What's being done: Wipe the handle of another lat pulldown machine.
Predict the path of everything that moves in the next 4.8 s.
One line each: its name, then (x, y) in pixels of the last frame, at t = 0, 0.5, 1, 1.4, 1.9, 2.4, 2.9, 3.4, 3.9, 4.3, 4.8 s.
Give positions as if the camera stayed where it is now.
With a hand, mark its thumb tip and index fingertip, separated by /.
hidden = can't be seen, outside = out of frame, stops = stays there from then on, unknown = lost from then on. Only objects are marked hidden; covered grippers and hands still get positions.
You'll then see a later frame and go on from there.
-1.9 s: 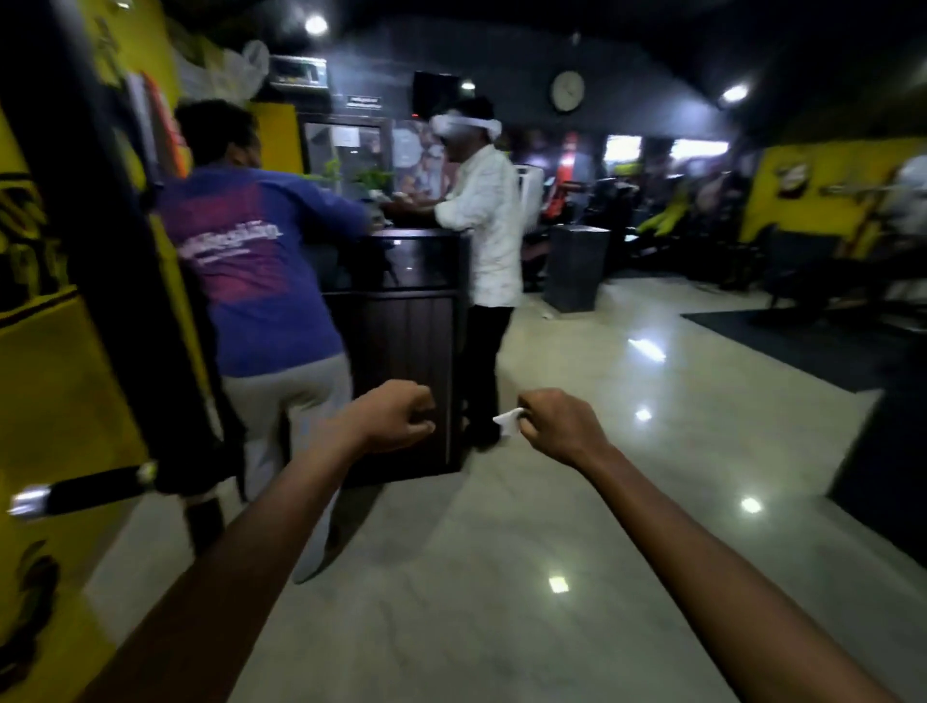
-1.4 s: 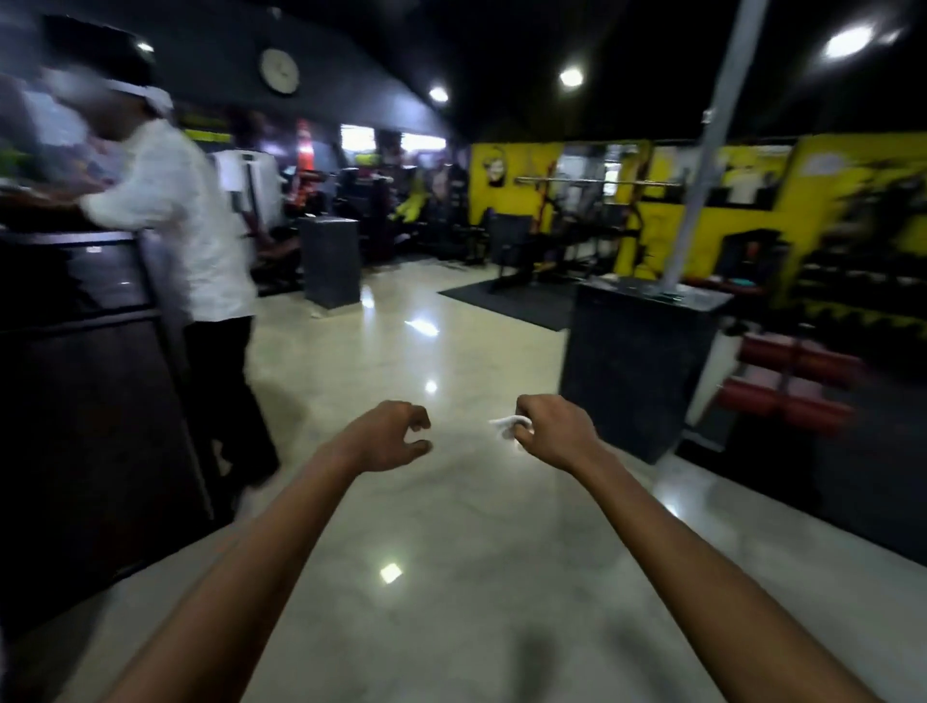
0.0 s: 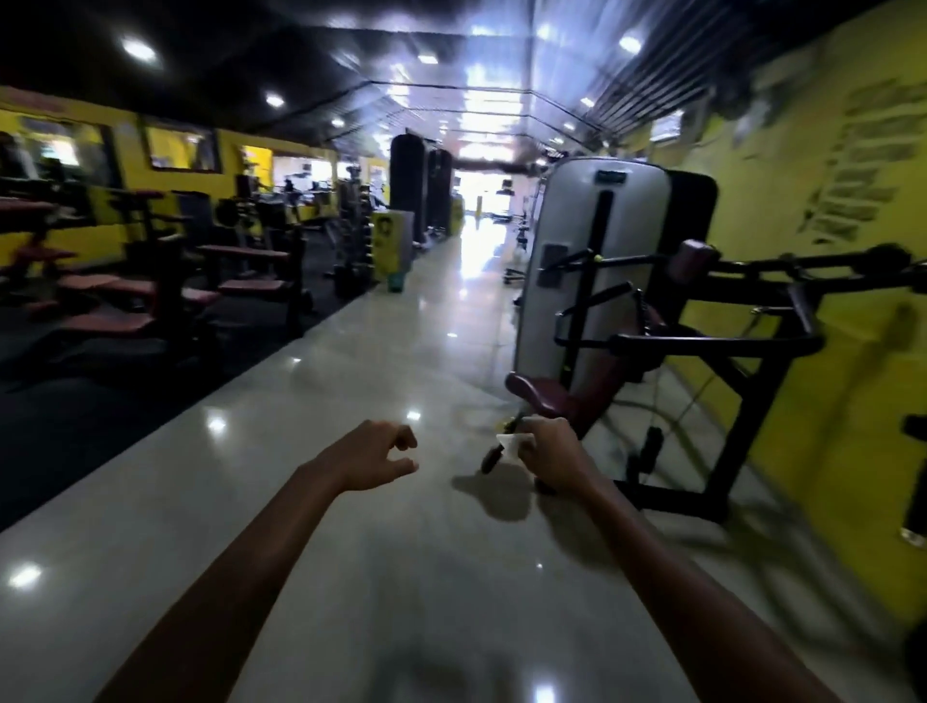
small white wipe: (511, 444) (714, 443) (856, 496) outside outside outside outside outside outside outside outside
left hand: (426, 460)/(423, 443) (619, 412)/(624, 403) (742, 443)/(757, 434) (839, 441)/(851, 431) (909, 432)/(918, 423) outside outside outside stops
right hand: (534, 445)/(525, 444) (723, 441)/(724, 447) (880, 500)/(877, 500) outside outside outside outside outside outside outside outside

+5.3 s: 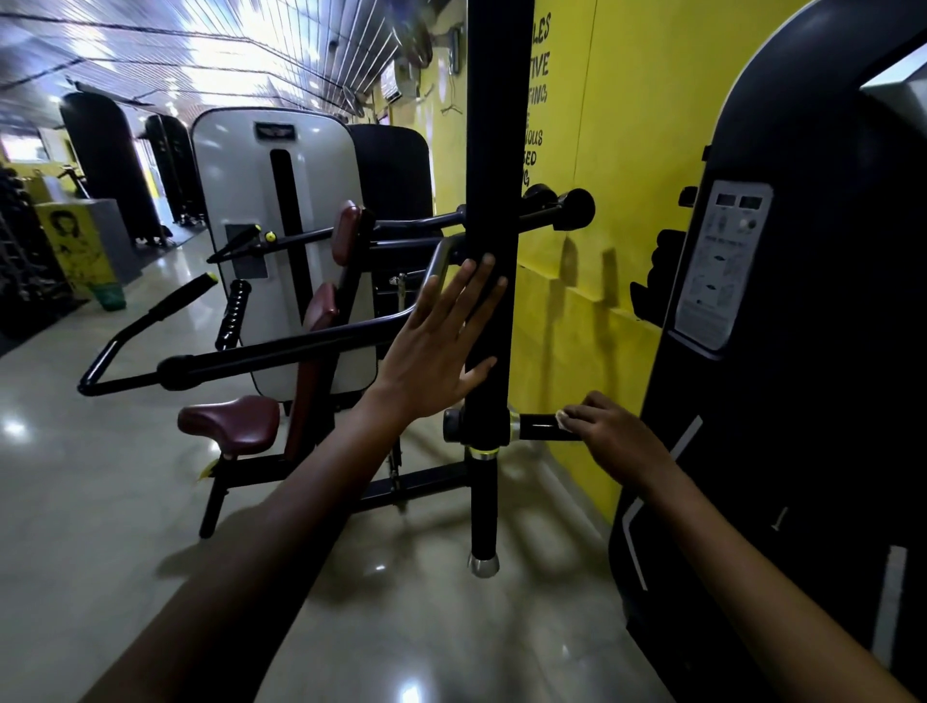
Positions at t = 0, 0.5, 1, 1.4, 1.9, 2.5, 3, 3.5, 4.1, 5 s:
small white wipe: (562, 420) (511, 422) (552, 426) (580, 428) (537, 429) (532, 399) (542, 412) (566, 408) (530, 408) (537, 409)
right hand: (590, 450)/(569, 421) (530, 440)/(520, 421) (560, 429)/(563, 429) (588, 428)/(583, 421) (553, 442)/(553, 440) (548, 410)/(528, 399) (561, 410)/(535, 409) (575, 408)/(561, 403) (551, 404)/(526, 405) (555, 406)/(544, 401)

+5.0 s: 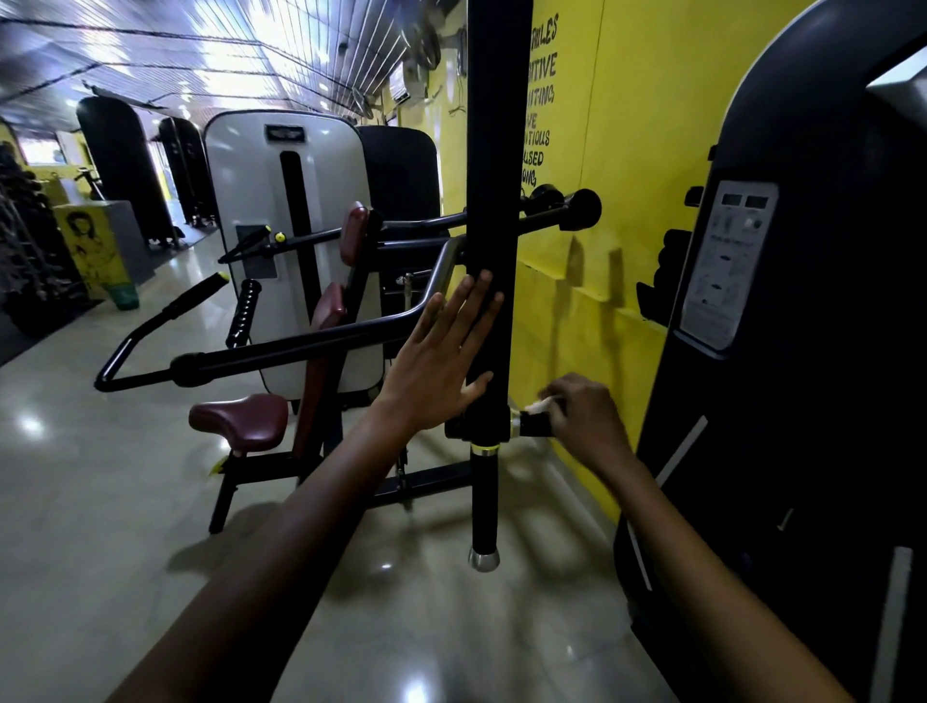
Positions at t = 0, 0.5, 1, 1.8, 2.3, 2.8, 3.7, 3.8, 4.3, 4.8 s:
small white wipe: (539, 406) (478, 474) (478, 493) (478, 549) (479, 480) (480, 519) (497, 461) (497, 472) (498, 527) (508, 457)
right hand: (556, 403)/(546, 399) (494, 510)/(482, 476) (484, 535)/(481, 505) (474, 570)/(482, 568) (489, 521)/(482, 482) (481, 552)/(479, 515) (505, 473)/(501, 464) (505, 487)/(497, 475) (503, 545)/(499, 548) (507, 464)/(496, 466)

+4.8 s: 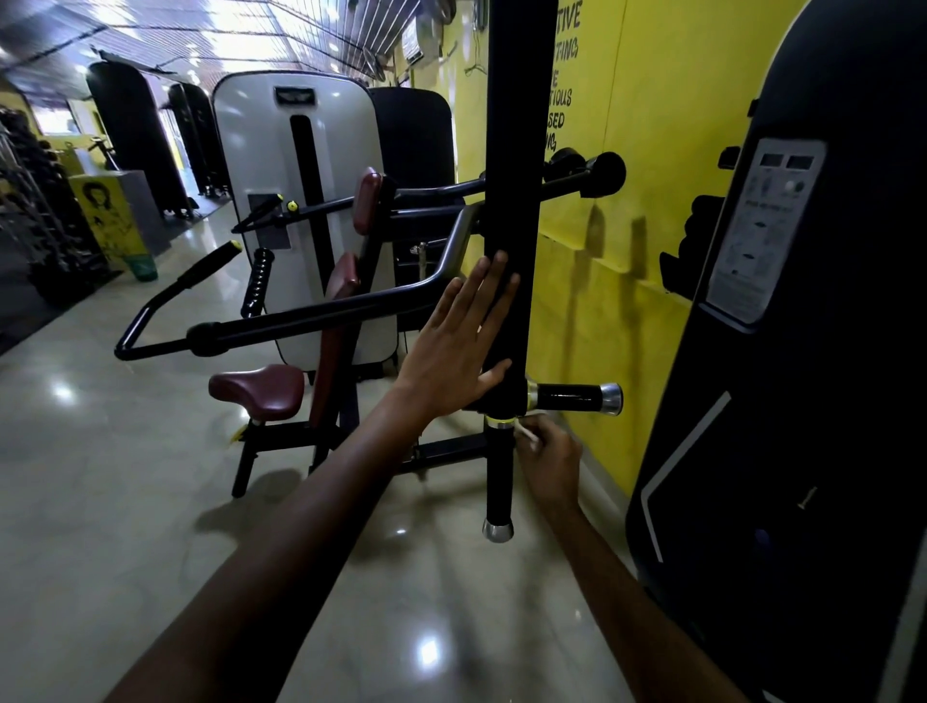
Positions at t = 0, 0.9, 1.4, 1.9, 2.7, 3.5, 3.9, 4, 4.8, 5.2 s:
small white wipe: (526, 431) (522, 478) (467, 449) hidden hidden hidden (487, 468) (547, 456) (514, 521) (495, 533)
right hand: (524, 438)/(514, 439) (521, 476)/(522, 485) (493, 497)/(486, 474) (514, 547)/(499, 530) (497, 477)/(493, 476) (490, 512)/(485, 505) (508, 468)/(498, 457) (554, 456)/(545, 459) (517, 523)/(512, 535) (498, 557)/(493, 542)

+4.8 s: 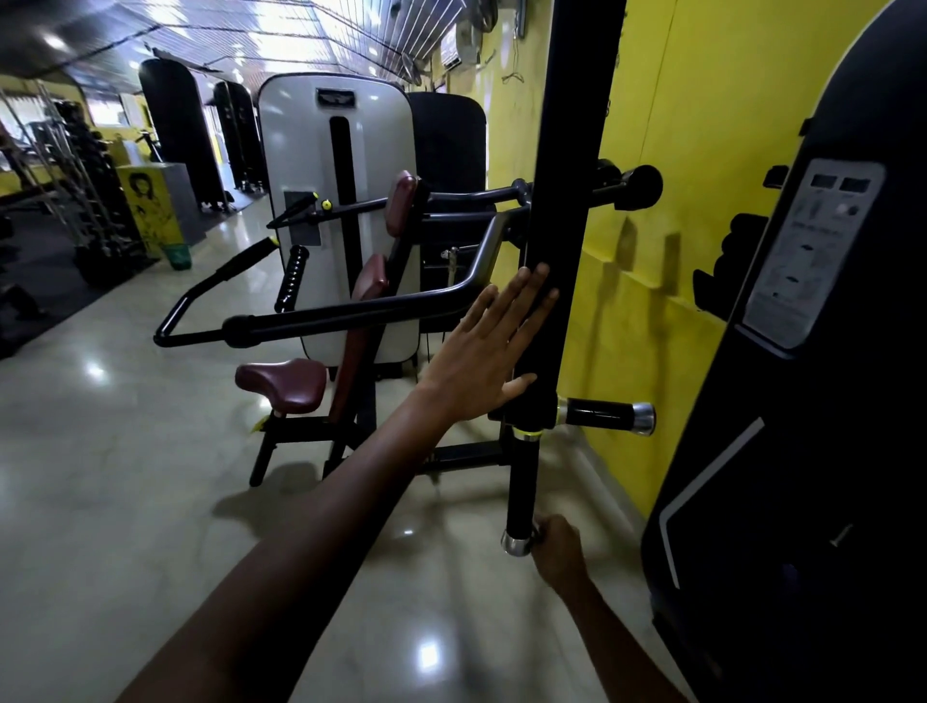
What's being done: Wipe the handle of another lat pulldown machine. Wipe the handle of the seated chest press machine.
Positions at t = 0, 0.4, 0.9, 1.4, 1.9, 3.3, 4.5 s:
small white wipe: (535, 536) (514, 547) (506, 568) (512, 566) (675, 447) (642, 400) (341, 330)
left hand: (537, 370)/(545, 289) (532, 378)/(539, 298) (531, 380)/(541, 300) (529, 380)/(538, 302) (530, 383)/(540, 301) (527, 386)/(537, 303) (269, 360)/(250, 340)
right hand: (537, 538)/(532, 550) (517, 572)/(512, 555) (529, 567)/(519, 568) (519, 589)/(510, 568) (666, 461)/(673, 444) (642, 397)/(640, 417) (354, 325)/(341, 327)

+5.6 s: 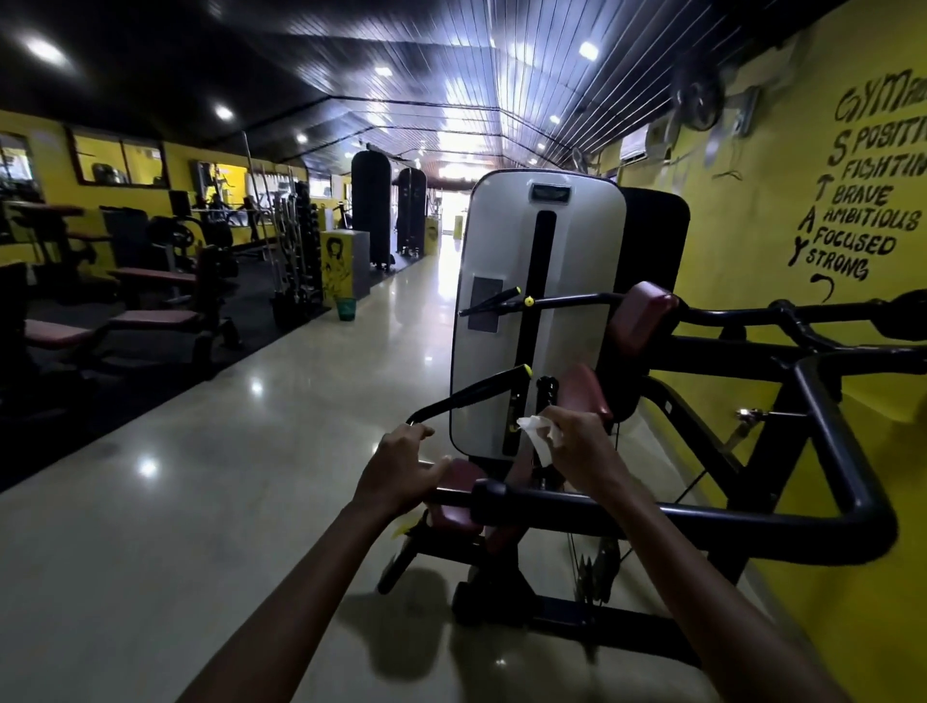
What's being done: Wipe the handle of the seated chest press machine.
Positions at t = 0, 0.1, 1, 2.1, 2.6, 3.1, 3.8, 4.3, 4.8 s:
small white wipe: (537, 435) (539, 424) (507, 366) (563, 343) (530, 355) (505, 382) (502, 384) (470, 390) (505, 380)
left hand: (452, 457)/(431, 430) (452, 451)/(434, 425) (452, 411)/(432, 397) (501, 360)/(513, 343) (517, 376)/(555, 368) (524, 396)/(552, 370) (526, 390)/(550, 371) (514, 379)/(551, 371) (511, 378)/(555, 375)
right hand: (549, 428)/(545, 435) (549, 414)/(547, 421) (517, 363)/(511, 365) (565, 338)/(567, 341) (534, 351)/(531, 354) (487, 400)/(506, 381) (485, 400)/(507, 382) (451, 405)/(475, 387) (490, 398)/(509, 377)

